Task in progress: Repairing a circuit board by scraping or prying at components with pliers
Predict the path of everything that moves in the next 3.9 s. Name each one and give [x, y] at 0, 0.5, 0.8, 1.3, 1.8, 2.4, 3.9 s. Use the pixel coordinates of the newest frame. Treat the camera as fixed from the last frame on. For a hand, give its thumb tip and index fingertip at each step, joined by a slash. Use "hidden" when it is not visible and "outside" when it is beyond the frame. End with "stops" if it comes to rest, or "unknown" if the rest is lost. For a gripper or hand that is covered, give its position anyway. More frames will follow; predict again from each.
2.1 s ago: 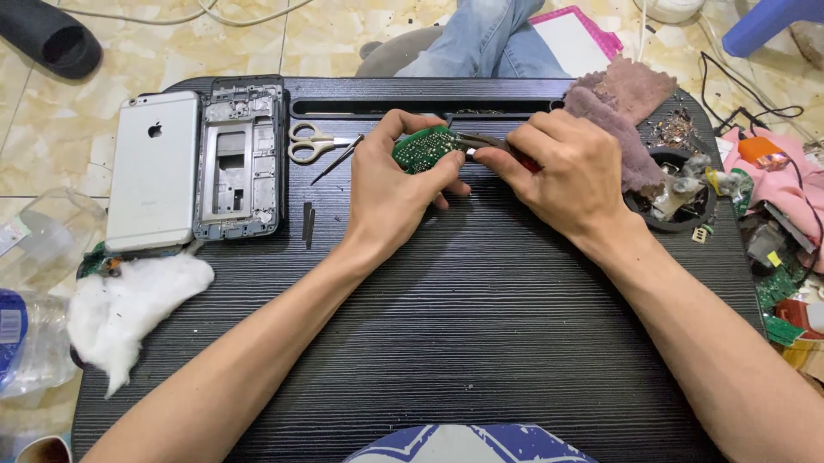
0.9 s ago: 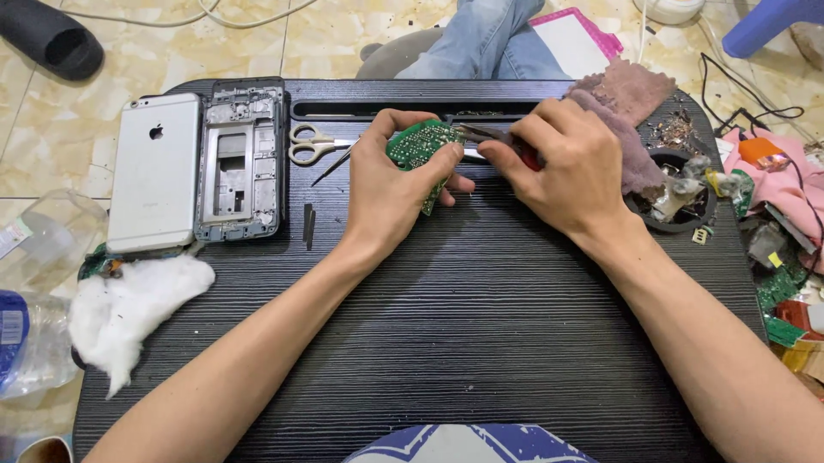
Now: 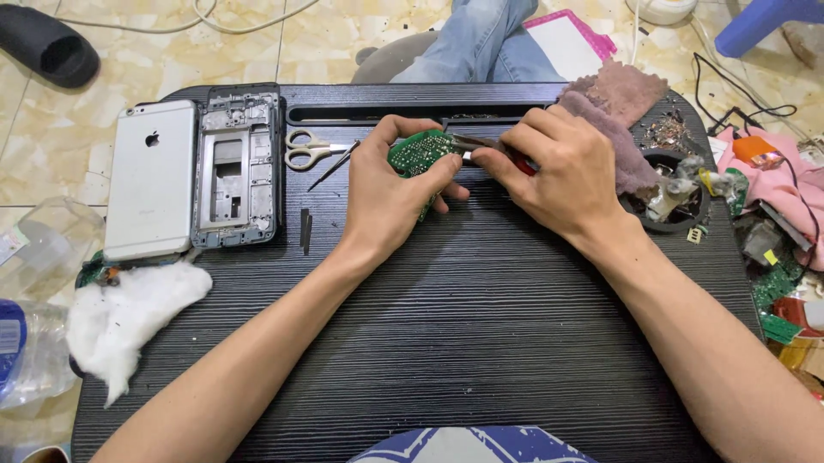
red-handled pliers: [502, 149] [507, 144] [504, 140] [504, 128] [496, 139] [490, 148] [480, 149]
left hand: [453, 160]/[441, 132] [447, 147]/[432, 126] [415, 123]/[421, 104] [422, 123]/[420, 106] [432, 126]/[423, 107] [450, 144]/[442, 141] [423, 139]/[419, 141]
right hand: [477, 147]/[508, 151] [482, 144]/[517, 145] [480, 144]/[509, 135] [489, 131]/[504, 114] [480, 141]/[494, 129] [474, 151]/[490, 138] [471, 151]/[478, 149]

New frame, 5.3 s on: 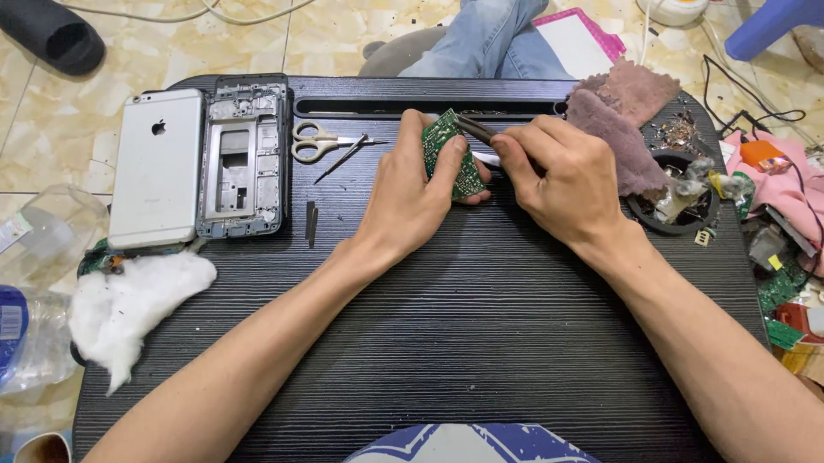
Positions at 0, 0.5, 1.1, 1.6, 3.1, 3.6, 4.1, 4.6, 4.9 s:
green circuit board: [449, 154] [446, 156] [439, 154] [440, 163] stops
red-handled pliers: [500, 141] [502, 135] [509, 127] [506, 134] [504, 143] [505, 146] [506, 152] [513, 134] [508, 142]
left hand: [465, 140]/[462, 136] [462, 144]/[461, 138] [464, 143]/[468, 127] [477, 142]/[471, 143] [480, 150]/[465, 163] [483, 150]/[461, 166] [486, 154]/[461, 170] [488, 147]/[458, 159] [486, 149]/[466, 154]
right hand: [495, 134]/[497, 144] [490, 136]/[504, 129] [496, 134]/[506, 114] [495, 145]/[499, 116] [493, 153]/[508, 129] [493, 154]/[508, 132] [492, 163]/[512, 145] [505, 139]/[518, 126] [493, 153]/[508, 130]

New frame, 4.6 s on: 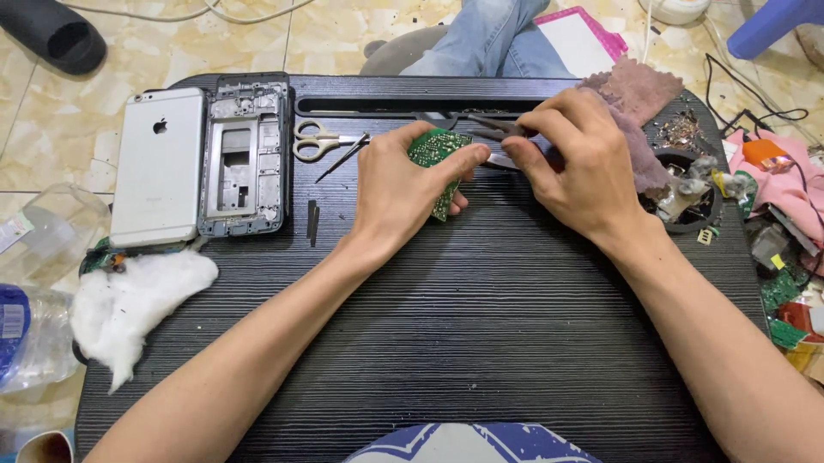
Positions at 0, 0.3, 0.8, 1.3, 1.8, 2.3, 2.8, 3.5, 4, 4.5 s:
red-handled pliers: [515, 132] [511, 141] [515, 148] [519, 151] [516, 150] stops
left hand: [491, 145]/[460, 158] [488, 147]/[468, 152] [481, 145]/[463, 149] [484, 143]/[464, 154] [483, 144]/[468, 153] [480, 143]/[463, 153] [482, 142]/[466, 150] [483, 139]/[466, 150] [475, 138]/[462, 148] [482, 140]/[468, 149]
right hand: [508, 137]/[521, 124] [495, 151]/[511, 129] [497, 149]/[513, 144] [500, 153]/[514, 150] [497, 152]/[514, 148] [496, 145]/[511, 141] [498, 143]/[506, 139] [497, 143]/[512, 135] [495, 147]/[512, 143] [496, 145]/[508, 135]

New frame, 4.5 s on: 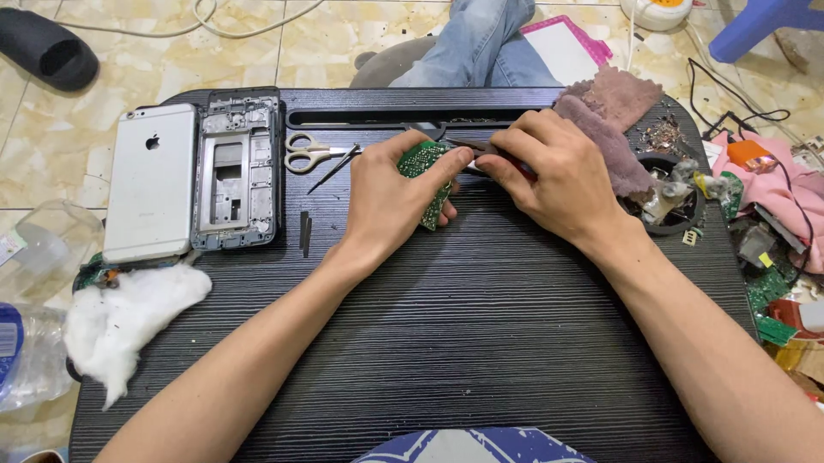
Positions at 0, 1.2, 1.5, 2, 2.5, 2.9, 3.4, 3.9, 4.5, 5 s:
green circuit board: [427, 174] [424, 156] [419, 152] [420, 146] [436, 156] stops
red-handled pliers: [500, 153] [501, 145] [508, 129] [493, 141] [486, 149] [486, 149] [483, 150] [482, 149] [482, 149] [488, 144]
left hand: [468, 149]/[455, 158] [441, 129]/[446, 127] [423, 125]/[424, 119] [401, 125]/[412, 112] [430, 144]/[417, 123] [451, 146]/[441, 137] [447, 143]/[434, 146] [440, 144]/[436, 142] stops
right hand: [483, 153]/[494, 143] [492, 150]/[504, 138] [502, 134]/[510, 120] [487, 147]/[489, 131] [481, 151]/[484, 139] [481, 149]/[484, 141] [479, 147]/[490, 149] [480, 147]/[492, 153] [466, 151]/[497, 158] [476, 143]/[496, 147]

